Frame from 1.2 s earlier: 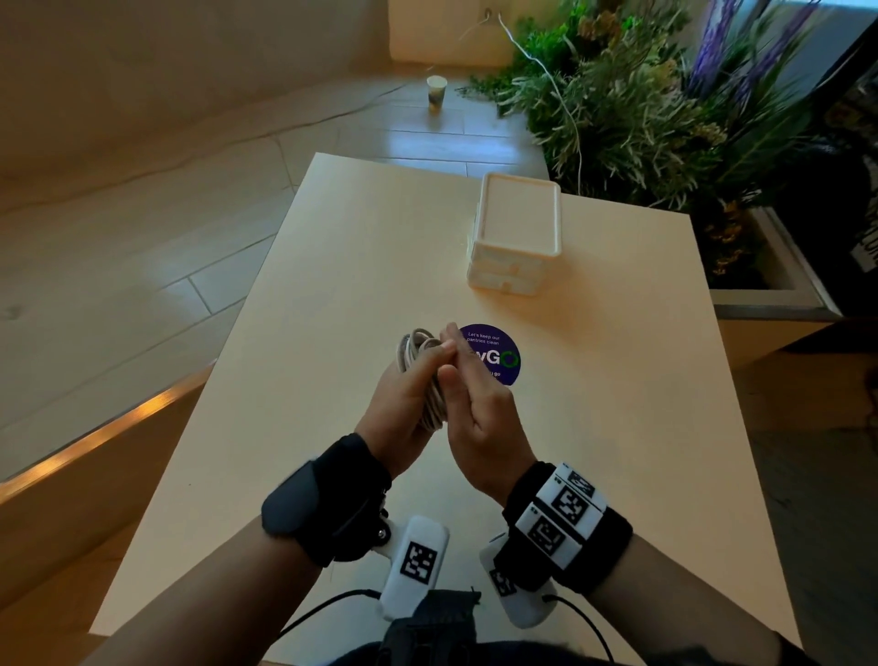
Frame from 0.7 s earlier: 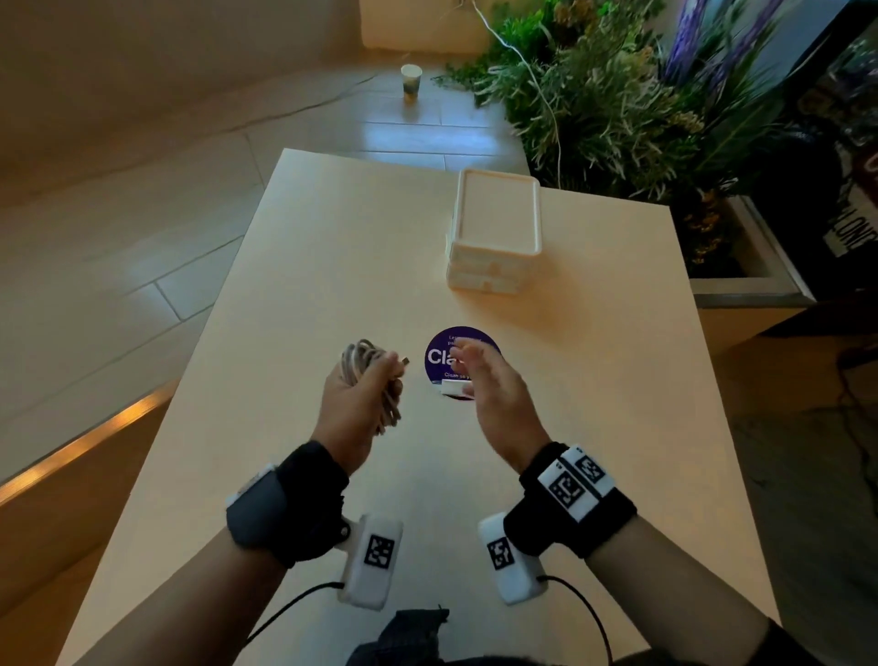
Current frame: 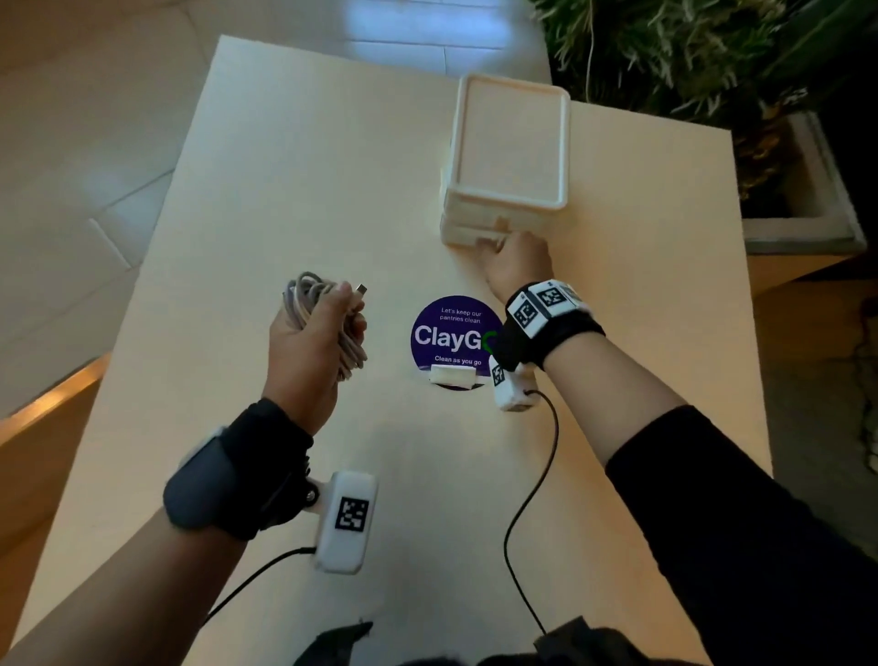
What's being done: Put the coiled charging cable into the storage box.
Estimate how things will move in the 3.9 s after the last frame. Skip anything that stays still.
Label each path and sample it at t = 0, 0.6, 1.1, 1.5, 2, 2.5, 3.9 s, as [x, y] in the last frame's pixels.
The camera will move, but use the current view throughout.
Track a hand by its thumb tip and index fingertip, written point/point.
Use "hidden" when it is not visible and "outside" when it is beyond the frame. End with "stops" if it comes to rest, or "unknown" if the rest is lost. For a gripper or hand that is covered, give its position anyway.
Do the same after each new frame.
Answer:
coiled white charging cable: [325, 319] [322, 351] [436, 383] [465, 363] [468, 266] [470, 267] hidden
clear plastic storage box drawer: [486, 238] [484, 284] [481, 283] [481, 283] [481, 283] [481, 283] [492, 239]
left hand: [343, 284]/[347, 297] [341, 314]/[340, 326] [368, 324]/[493, 353] [430, 316]/[503, 347] [453, 367]/[434, 279] [455, 319]/[468, 281] [451, 281]/[476, 241]
right hand: [480, 238]/[488, 256] [463, 342]/[466, 379] [418, 396]/[451, 331] [459, 342]/[450, 339] [464, 293]/[472, 251] [462, 303]/[474, 226] [481, 311]/[488, 251]

